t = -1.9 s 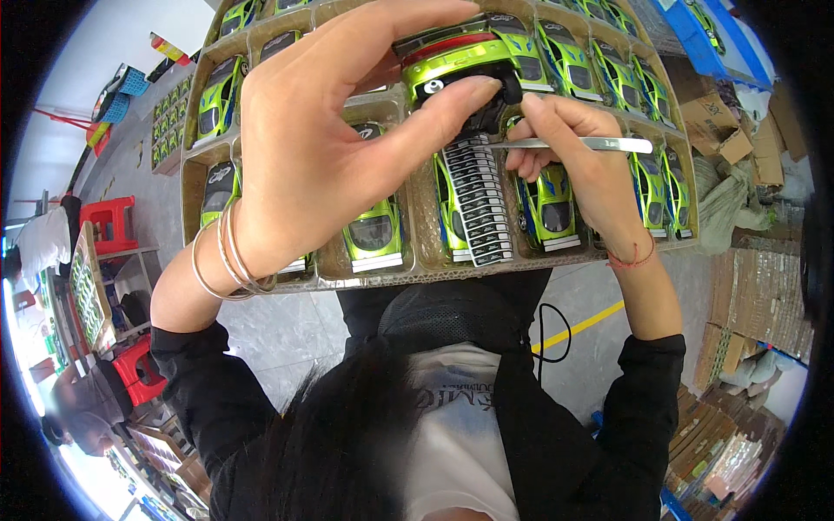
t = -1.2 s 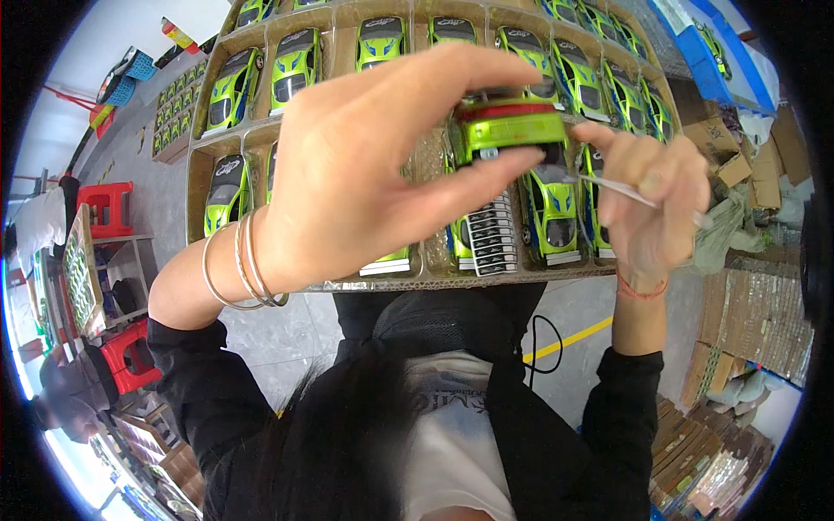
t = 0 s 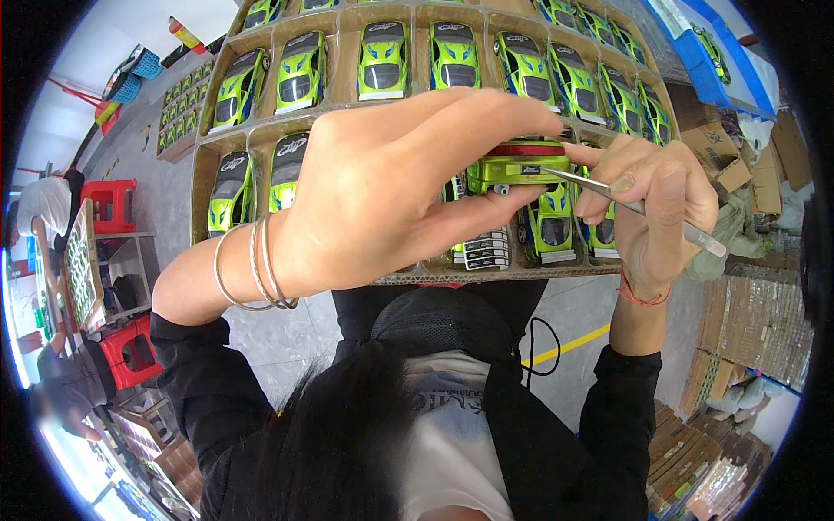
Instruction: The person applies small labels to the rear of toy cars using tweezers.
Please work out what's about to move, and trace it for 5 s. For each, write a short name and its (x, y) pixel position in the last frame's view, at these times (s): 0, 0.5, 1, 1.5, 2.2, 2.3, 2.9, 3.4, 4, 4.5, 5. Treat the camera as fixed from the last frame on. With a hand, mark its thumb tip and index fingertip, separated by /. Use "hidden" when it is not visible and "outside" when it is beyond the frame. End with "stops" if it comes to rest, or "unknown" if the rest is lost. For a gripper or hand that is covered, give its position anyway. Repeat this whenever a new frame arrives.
metal tweezers: (636, 208) (675, 140) (620, 172) (622, 187) (588, 162) (583, 163) (568, 162) (648, 199) (645, 203) (645, 202) (647, 195)
green toy car: (516, 169) (545, 102) outside hidden hidden hidden hidden outside stops
green toy car: (556, 12) (556, 12) (556, 12) (577, 17) (557, 62) (513, 78) (505, 100) (530, 149) (533, 160) stops
left hand: (501, 192)/(538, 130) (524, 114)/(546, 85) outside (576, 21)/(590, 15) outside (522, 48)/outside (508, 111)/(519, 50) (516, 175)/(563, 111) (511, 181)/(563, 120) (515, 184)/(563, 120) (512, 185)/(553, 123)
right hand: (682, 180)/(619, 189) (712, 117)/(660, 128) (601, 124)/(568, 149) (593, 139)/(567, 162) (560, 118)/(537, 161) (557, 120)/(535, 161) (536, 124)/(518, 160) (703, 170)/(642, 188) (689, 167)/(633, 190) (687, 165)/(631, 188) (688, 158)/(635, 185)

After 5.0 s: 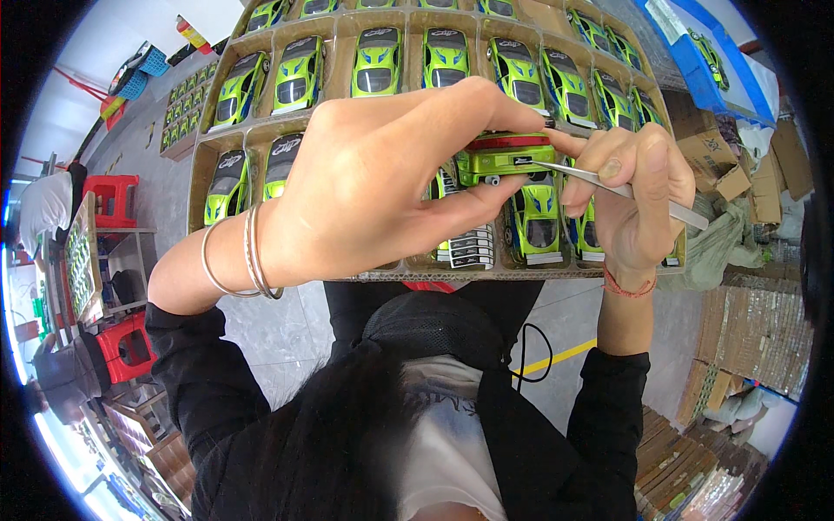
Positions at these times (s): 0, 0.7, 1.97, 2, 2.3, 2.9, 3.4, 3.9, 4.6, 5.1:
metal tweezers: (623, 190) (620, 191) (647, 163) (636, 161) (616, 175) (615, 192) (621, 182) (582, 174) (557, 171) (614, 210)
green toy car: (506, 159) (505, 156) (599, 18) (611, 13) (569, 16) hidden hidden hidden hidden hidden
green toy car: (589, 33) (589, 33) (589, 33) (589, 33) (589, 33) (609, 34) (589, 46) (525, 89) (473, 113) (504, 167)
left hand: (487, 182)/(524, 120) (489, 182)/(523, 119) (595, 52)/(629, 12) (617, 36)/outside (584, 26)/(590, 13) (607, 27)/(626, 33) (616, 29)/(628, 20) (556, 27)/outside (497, 147)/(499, 52) (483, 186)/(528, 121)
right hand: (665, 150)/(611, 180) (663, 148)/(609, 182) (656, 116)/(615, 141) (632, 116)/(594, 142) (589, 130)/(564, 158) (586, 144)/(564, 177) (576, 139)/(557, 169) (553, 132)/(534, 171) (521, 131)/(509, 172) (678, 169)/(629, 202)

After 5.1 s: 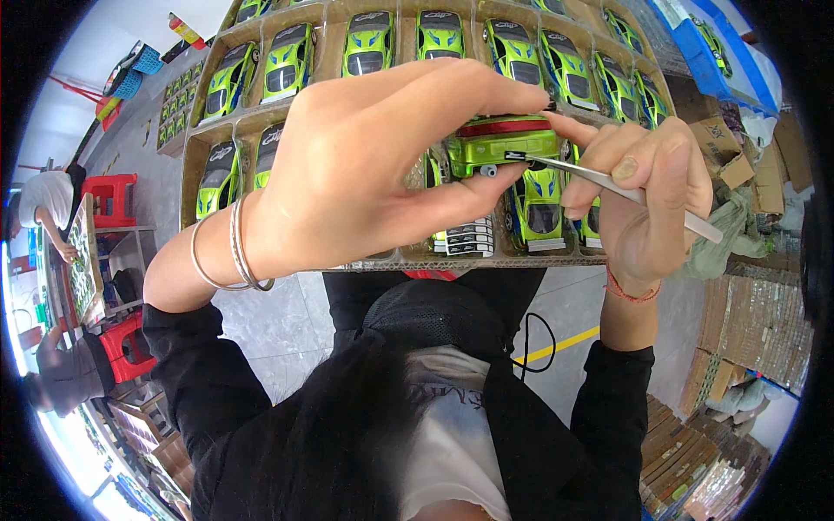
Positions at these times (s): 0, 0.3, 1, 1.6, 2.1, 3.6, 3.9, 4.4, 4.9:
metal tweezers: (622, 190) (632, 196) (631, 193) (627, 188) (631, 174) (629, 170) (566, 162) (559, 163) (650, 216)
green toy car: (502, 146) (507, 155) (506, 157) (517, 149) (662, 10) hidden hidden hidden (587, 13)
green toy car: (627, 35) (627, 35) (627, 35) (627, 35) (627, 35) (539, 28) (466, 83) (472, 78) (511, 178)
left hand: (480, 167)/(526, 95) (487, 177)/(532, 110) (488, 179)/(535, 115) (472, 182)/(496, 158) (683, 26)/(702, 10) outside (493, 81)/outside (461, 104)/(449, 18) (499, 203)/(546, 131)
right hand: (689, 147)/(637, 182) (691, 143)/(639, 181) (684, 132)/(634, 175) (674, 132)/(624, 173) (607, 134)/(590, 166) (605, 129)/(580, 161) (538, 116)/(523, 162) (522, 120)/(513, 162) (706, 161)/(652, 198)

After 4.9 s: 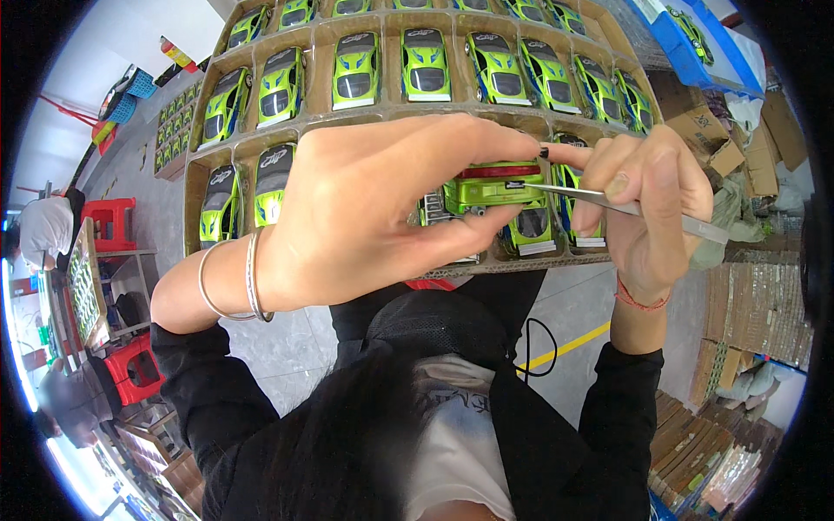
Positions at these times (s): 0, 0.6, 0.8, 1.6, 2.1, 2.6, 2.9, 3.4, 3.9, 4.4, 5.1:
metal tweezers: (625, 207) (614, 218) (614, 217) (613, 209) (636, 212) (609, 244) (608, 244) (618, 231) (596, 199) (542, 175) (599, 192)
green toy car: (495, 185) (490, 183) (490, 183) (496, 174) (634, 29) (617, 36) (608, 37) stops
green toy car: (633, 100) (633, 100) (633, 100) (633, 100) (633, 100) (633, 100) (642, 117) (653, 110) (530, 86) (453, 110) (469, 153)
left hand: (484, 208)/(520, 138) (477, 210)/(508, 143) (479, 209)/(511, 143) (471, 205)/(486, 176) (636, 48)/(666, 12) (628, 46)/(635, 38) (644, 125)/(654, 118) (659, 111)/(669, 109) (507, 33)/outside (473, 121)/(489, 55) (455, 173)/(482, 107)
right hand: (674, 148)/(627, 190) (655, 168)/(608, 203) (652, 173)/(606, 202) (643, 149)/(603, 189) (629, 172)/(600, 195) (592, 206)/(581, 217) (593, 208)/(582, 218) (602, 191)/(580, 209) (576, 155)/(552, 188) (512, 130)/(500, 174) (654, 158)/(605, 184)

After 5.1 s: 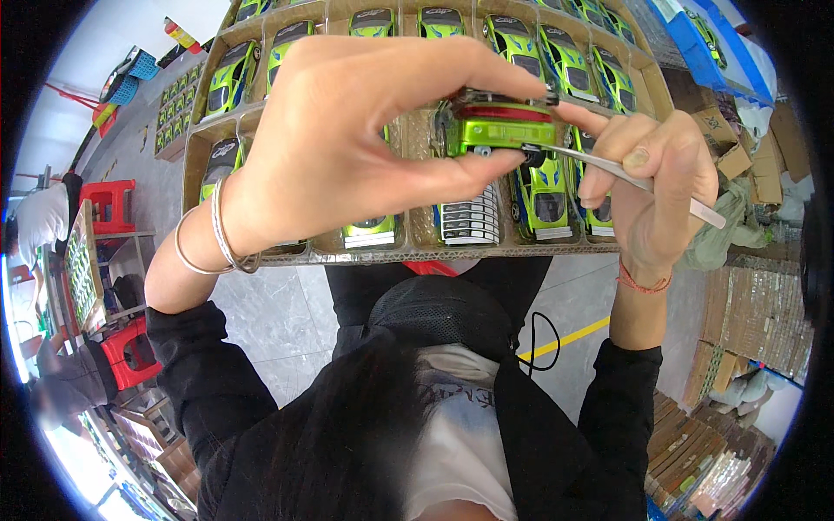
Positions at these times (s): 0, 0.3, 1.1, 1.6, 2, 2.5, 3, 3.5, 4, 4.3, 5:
metal tweezers: (632, 178) (631, 172) (627, 173) (628, 175) (628, 175) (641, 225) (635, 236) (637, 227) (600, 203) (572, 171) (561, 172)
green toy car: (499, 128) (506, 138) (503, 140) (503, 141) (501, 142) (702, 117) (658, 112) (652, 99) stops
green toy car: (614, 79) (614, 79) (614, 79) (614, 79) (614, 79) (618, 81) (623, 82) (628, 84) (595, 53) (499, 75) (501, 79)
left hand: (483, 147)/(517, 80) (484, 163)/(530, 99) (485, 166)/(528, 101) (489, 167)/(507, 106) (479, 169)/(499, 134) (694, 120)/(737, 114) (661, 122)/(668, 109) (642, 95)/(657, 88) (640, 16)/outside (517, 67)/(527, 21) (490, 128)/(512, 69)
right hand: (689, 149)/(638, 171) (686, 131)/(630, 160) (683, 130)/(623, 161) (683, 138)/(624, 162) (680, 138)/(624, 162) (642, 187)/(611, 204) (633, 195)/(605, 217) (642, 186)/(610, 206) (586, 158)/(561, 195) (548, 119)/(522, 167) (535, 124)/(518, 162)

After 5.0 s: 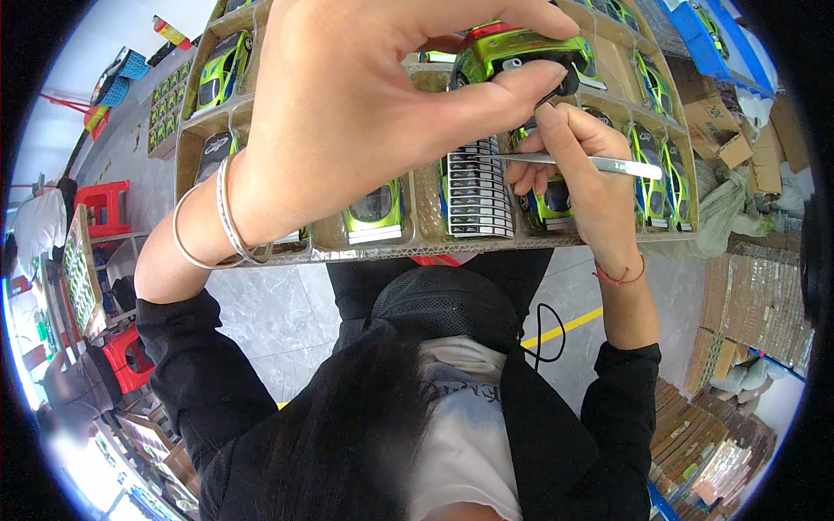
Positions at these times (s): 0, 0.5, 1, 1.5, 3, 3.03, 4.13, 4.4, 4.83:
metal tweezers: (573, 162) (674, 204) (663, 196) (661, 194) (669, 217) (662, 215) (568, 178) (569, 177) (629, 207)
green toy car: (519, 63) (541, 136) (536, 130) (533, 128) (620, 70) stops
green toy car: (576, 52) (576, 52) (576, 52) (576, 52) (594, 53) (592, 53) (507, 71) (508, 75) (524, 105)
small black label: hidden (574, 147) (561, 136) (559, 133) hidden hidden hidden hidden hidden
left hand: (506, 115)/(529, 52) (527, 159)/(577, 97) (521, 156)/(569, 89) (523, 155)/(561, 96) (601, 64)/(620, 54) (611, 60)/(625, 51) (521, 91)/(538, 1) (523, 115)/(545, 21) (508, 133)/(545, 40)
right hand: (547, 111)/(528, 150) (741, 184)/(686, 193) (726, 170)/(666, 181) (721, 165)/(660, 177) (694, 185)/(649, 194) (686, 178)/(641, 192) (553, 126)/(527, 164) (554, 125)/(528, 165) (663, 158)/(611, 182)

